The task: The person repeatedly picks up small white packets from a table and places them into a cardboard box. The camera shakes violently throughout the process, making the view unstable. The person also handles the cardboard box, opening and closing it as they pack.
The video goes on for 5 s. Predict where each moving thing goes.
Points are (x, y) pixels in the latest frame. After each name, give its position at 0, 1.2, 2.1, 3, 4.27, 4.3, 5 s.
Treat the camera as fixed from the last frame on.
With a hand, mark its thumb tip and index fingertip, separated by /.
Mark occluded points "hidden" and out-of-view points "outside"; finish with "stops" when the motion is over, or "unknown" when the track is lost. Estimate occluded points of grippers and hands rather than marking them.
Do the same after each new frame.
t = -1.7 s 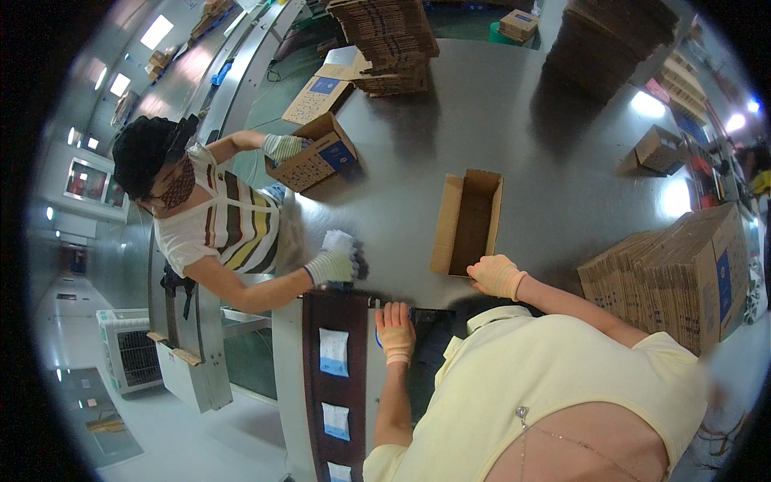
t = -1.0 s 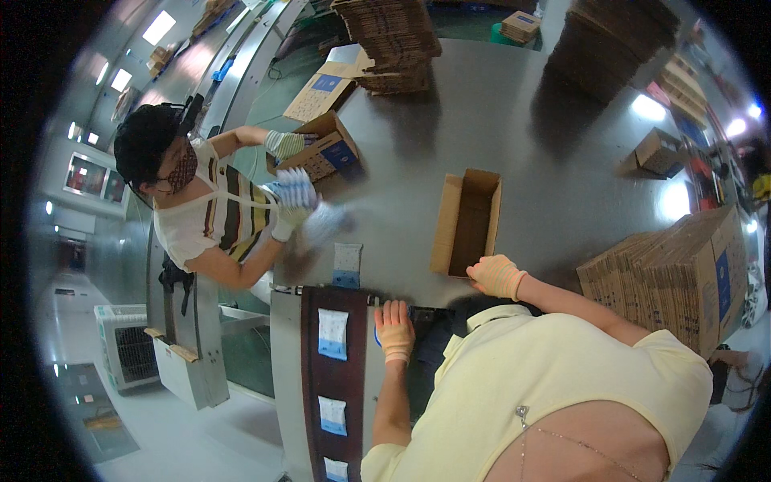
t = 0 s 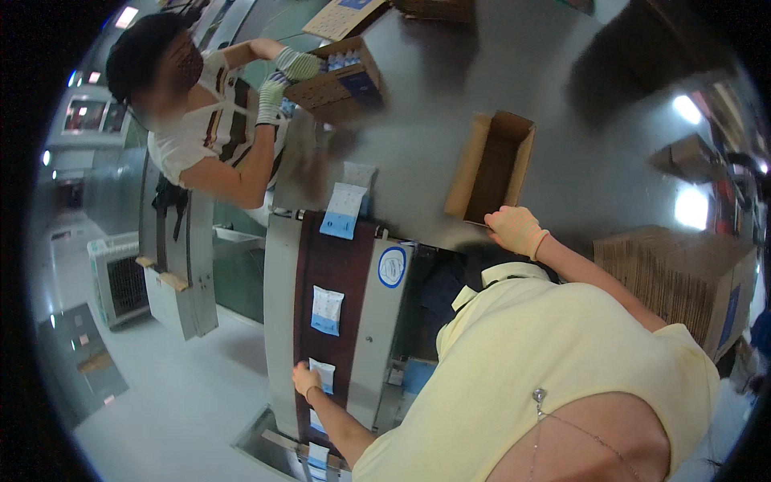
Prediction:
cardboard box: (494, 169) (481, 171) (483, 153) (479, 158) (491, 171) (493, 170) (483, 159)
bunch of white and blue packets: hidden (431, 183) (489, 179) (476, 214) (502, 196) stops
bunch of white and blue packets: hidden hidden hidden hidden (377, 178) (394, 181) (490, 146)
left hand: (313, 371)/(305, 365) (417, 195)/(416, 170) (480, 198)/(486, 177) (497, 192)/(492, 189) (383, 191)/(369, 170) (391, 192)/(378, 167) (489, 166)/(484, 132)

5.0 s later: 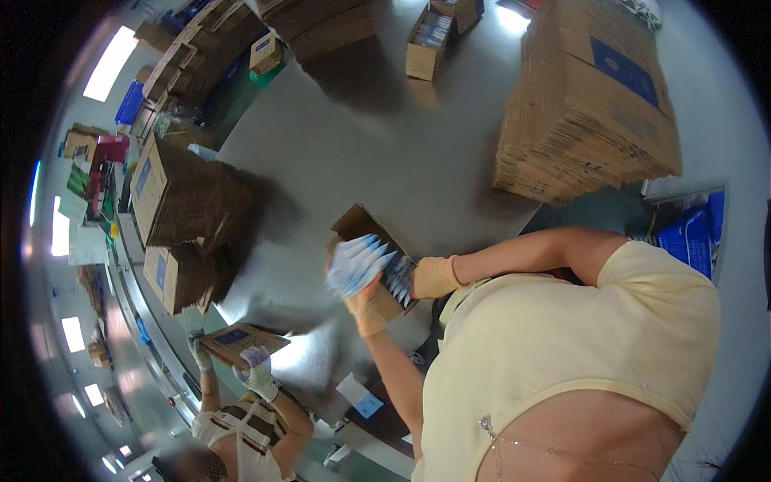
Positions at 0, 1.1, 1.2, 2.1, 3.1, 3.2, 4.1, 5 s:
cardboard box: (375, 255) (398, 232) (399, 228) (395, 240) (376, 259) (376, 257) (370, 258) (395, 197)
bunch of white and blue packets: (358, 265) (389, 254) stops
bunch of white and blue packets: hidden hidden hidden (345, 364) (348, 232) (361, 231) (368, 229) (414, 159)
left hand: (375, 273)/(346, 259) (395, 371)/(383, 368) (404, 419)/(393, 419) (355, 366)/(347, 366) (350, 241)/(345, 229) (366, 238)/(353, 228) (354, 248)/(342, 236) (394, 236)/(383, 216)
right hand: (428, 292)/(421, 291) (435, 279)/(433, 276) (438, 277)/(435, 273) (434, 283)/(432, 280) (427, 289)/(420, 288) (428, 287)/(421, 287) (420, 294)/(418, 287) (426, 249)/(428, 245)

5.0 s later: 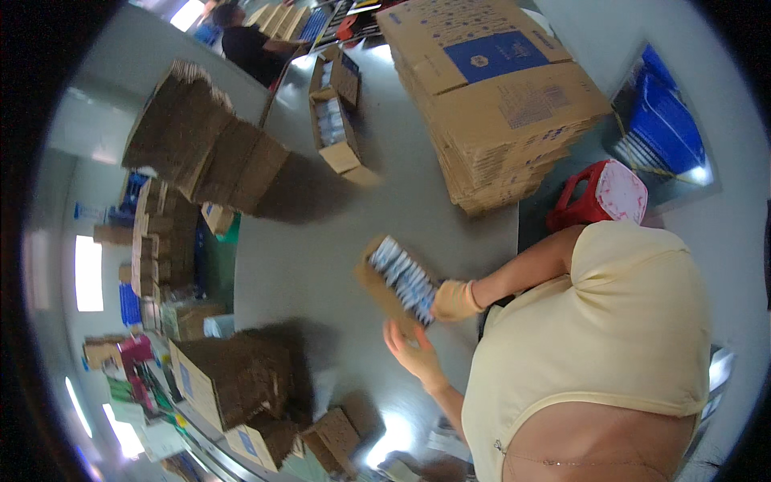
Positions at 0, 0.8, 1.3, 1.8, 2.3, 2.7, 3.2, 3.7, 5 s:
cardboard box: (396, 284) hidden hidden hidden hidden hidden hidden (375, 49) (375, 49)
cardboard box: (494, 66) (460, 72) (434, 82) (345, 294) (417, 350) (411, 346) (401, 334) (413, 354) (407, 340)
left hand: (414, 327)/(394, 319) (441, 112)/(405, 94) (387, 79)/(403, 84) (375, 349)/(365, 336) (411, 374)/(411, 378) (411, 354)/(404, 356) (413, 358)/(410, 358) (415, 366)/(410, 369) (507, 391)/(489, 397)
right hand: (447, 315)/(447, 311) (562, 55)/(596, 38) (533, 105)/(567, 56) (388, 355)/(398, 330) (443, 335)/(432, 337) (435, 326)/(427, 330) (465, 327)/(442, 333) (463, 346)/(459, 343) (465, 338)/(459, 334)

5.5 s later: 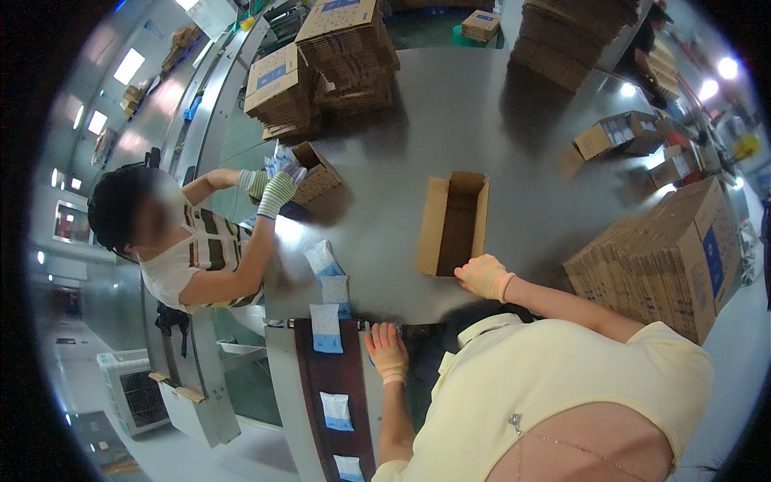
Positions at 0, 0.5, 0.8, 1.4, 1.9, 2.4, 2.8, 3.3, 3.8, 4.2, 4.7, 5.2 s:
cardboard box: (454, 225) (455, 223) (455, 223) (455, 223) (455, 223) (465, 227) (460, 227) (449, 222) (504, 226) stops
bunch of white and blue packets: hidden hidden hidden (331, 288) (331, 288) (377, 260) (398, 234) (374, 244) (441, 241) (459, 230) (512, 221) (516, 232)
left hand: (398, 341)/(391, 325) (400, 341)/(391, 324) (400, 342)/(391, 325) (400, 341)/(391, 324) (297, 319)/(289, 315) (376, 275)/(363, 262) (402, 250)/(388, 242) (340, 252)/(362, 236) (427, 269)/(412, 248) (440, 269)/(421, 246) (496, 248)/(472, 217) (463, 246)/(457, 237)
right hand: (464, 282)/(467, 277) (461, 284)/(466, 277) (462, 283)/(466, 276) (461, 282)/(465, 276) (467, 284)/(470, 277) (475, 286)/(477, 281) (476, 284)/(477, 280) (463, 282)/(461, 276) (434, 293)/(440, 210) (450, 271)/(451, 228) (476, 261)/(469, 228) (528, 240)/(482, 223)

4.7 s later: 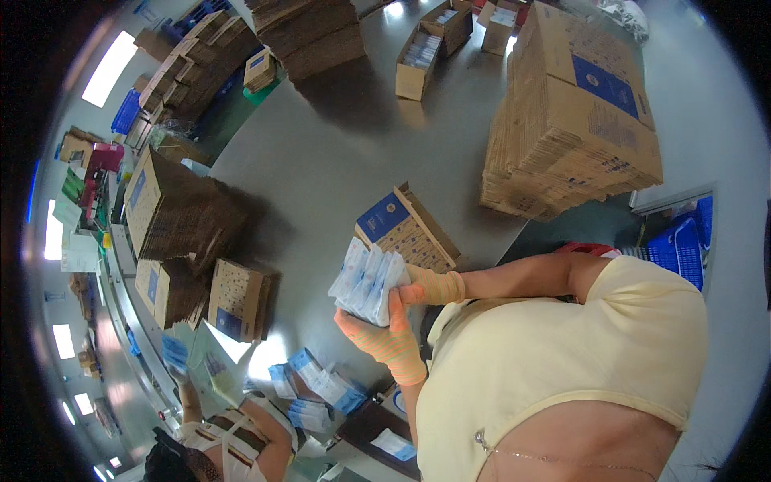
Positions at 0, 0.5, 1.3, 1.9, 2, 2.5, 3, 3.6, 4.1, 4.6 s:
bunch of white and blue packets: (369, 282) (379, 290) (366, 317) (347, 370) (343, 381) (335, 374) (364, 345) (396, 386) (416, 406) (406, 340)
white and blue packet: hidden hidden (347, 373) (349, 384) (336, 375) (363, 365) (384, 356) (618, 362) hidden hidden
left hand: (389, 294)/(350, 288) (364, 319)/(359, 305) (339, 393)/(333, 375) (350, 393)/(341, 381) (350, 389)/(343, 371) (338, 382)/(336, 353) (377, 367)/(373, 357) (614, 355)/(624, 355) (497, 431)/(493, 424) (422, 430)/(417, 450)
right hand: (387, 312)/(365, 282) (407, 263)/(368, 272) (388, 257)/(365, 287) (367, 327)/(357, 336) (375, 358)/(354, 347) (382, 378)/(355, 349) (363, 297)/(356, 305) (354, 355)/(360, 366) (389, 372)/(393, 377) (414, 289)/(397, 301)

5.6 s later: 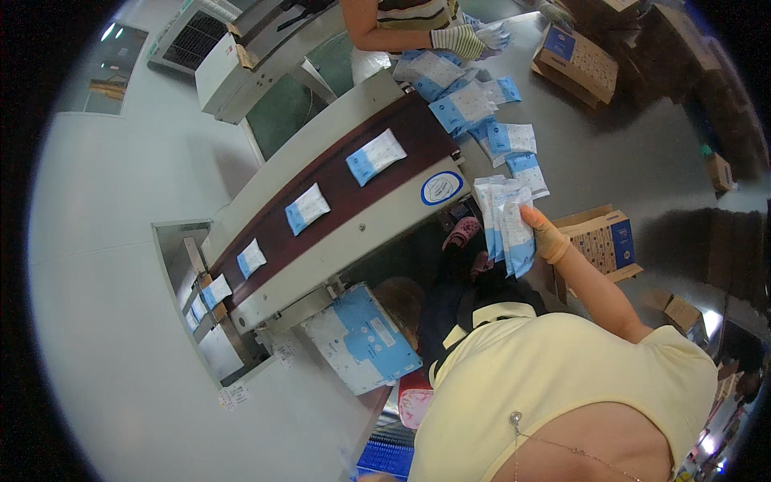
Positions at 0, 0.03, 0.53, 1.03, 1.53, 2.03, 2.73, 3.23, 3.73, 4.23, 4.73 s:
cardboard box: (596, 247) (596, 247) (596, 247) (596, 247) (596, 247) (601, 256) (560, 229) (585, 225) (584, 231) (584, 228) (582, 220)
bunch of white and blue packets: (506, 224) (503, 226) (525, 242) (540, 198) (563, 242) (609, 322) (604, 257) (555, 234) (539, 253) (537, 248) (568, 240)
white and blue packet: hidden hidden (293, 220) (490, 167) hidden hidden hidden hidden hidden hidden hidden
left hand: (374, 438)/(376, 436) (378, 442)/(380, 440) (298, 236)/(284, 221) (486, 160)/(492, 163) (555, 261)/(567, 210) (599, 255)/(592, 231) (537, 220)/(539, 228) (578, 209)/(577, 202) (570, 221)/(579, 201) (569, 216)/(578, 197) (327, 195)/(326, 161)
right hand: (527, 207)/(497, 202) (524, 210)/(493, 204) (550, 242)/(520, 214) (542, 213)/(537, 186) (530, 253)/(565, 227) (597, 315)/(612, 313) (588, 262)/(597, 251) (539, 250)/(563, 234) (548, 270)/(549, 252) (534, 264)/(537, 259) (572, 198)/(575, 189)

